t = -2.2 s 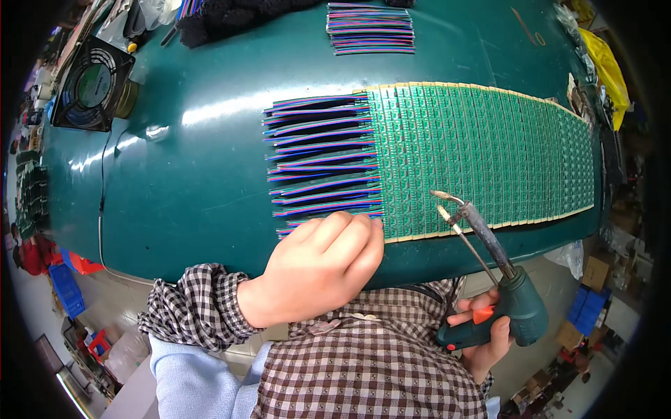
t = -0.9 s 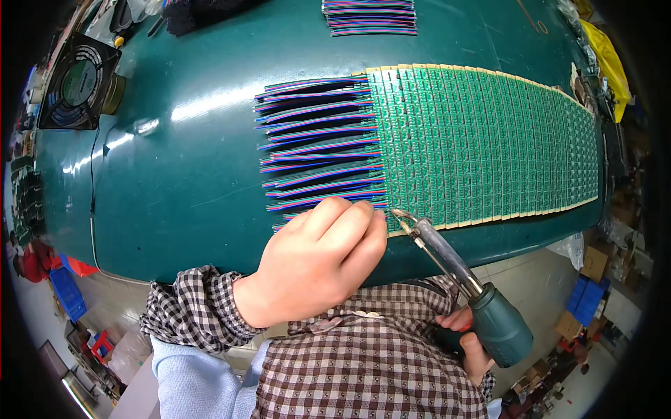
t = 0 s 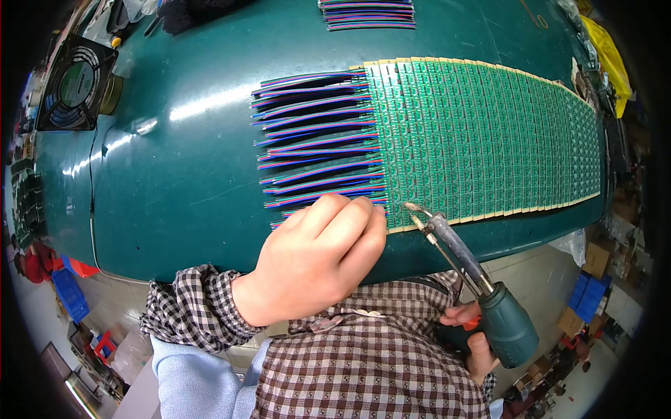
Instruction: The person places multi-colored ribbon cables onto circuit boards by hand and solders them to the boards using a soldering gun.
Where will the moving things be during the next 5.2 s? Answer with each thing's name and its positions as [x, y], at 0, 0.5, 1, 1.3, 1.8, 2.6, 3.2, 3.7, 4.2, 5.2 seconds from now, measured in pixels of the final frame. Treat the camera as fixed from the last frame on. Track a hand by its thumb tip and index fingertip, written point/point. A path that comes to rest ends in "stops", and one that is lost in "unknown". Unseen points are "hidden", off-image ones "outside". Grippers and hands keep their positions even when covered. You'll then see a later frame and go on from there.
green soldering gun: [494, 301] [491, 302] [486, 301] [485, 300] [489, 302] [485, 301] [490, 302] [491, 303] [484, 300] [541, 262]
right hand: [475, 336]/[472, 298] [471, 337]/[463, 317] [458, 338]/[468, 306] [452, 336]/[468, 302] [470, 336]/[464, 309] [466, 335]/[458, 316] [473, 338]/[462, 315] [472, 338]/[470, 302] [466, 337]/[459, 311] [534, 300]/[513, 262]

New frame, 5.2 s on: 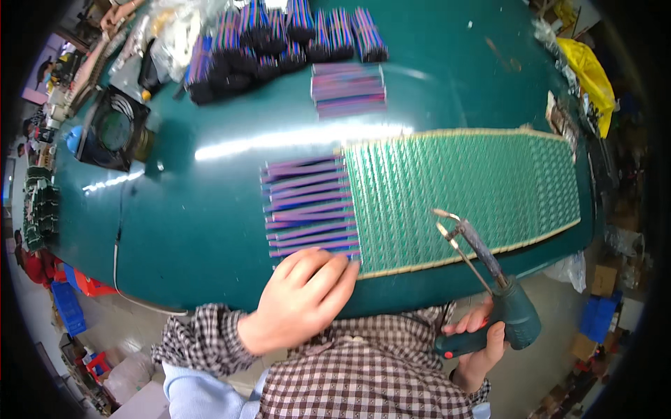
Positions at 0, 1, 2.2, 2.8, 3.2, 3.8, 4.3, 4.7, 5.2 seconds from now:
green soldering gun: [507, 294] [515, 270] [476, 331] [464, 335] [461, 335] [459, 335] [462, 336] [461, 336] [456, 335]
multi-colored ribbon cable: hidden [369, 126] [284, 281] stops
left hand: [333, 289]/[354, 263] [364, 126]/[356, 121] [345, 289]/[356, 274] stops
right hand: [500, 327]/[483, 297] [518, 295]/[496, 274] [459, 364]/[451, 333] [445, 365]/[445, 340] [443, 364]/[448, 334] [430, 366]/[450, 334] [442, 363]/[442, 342] stops

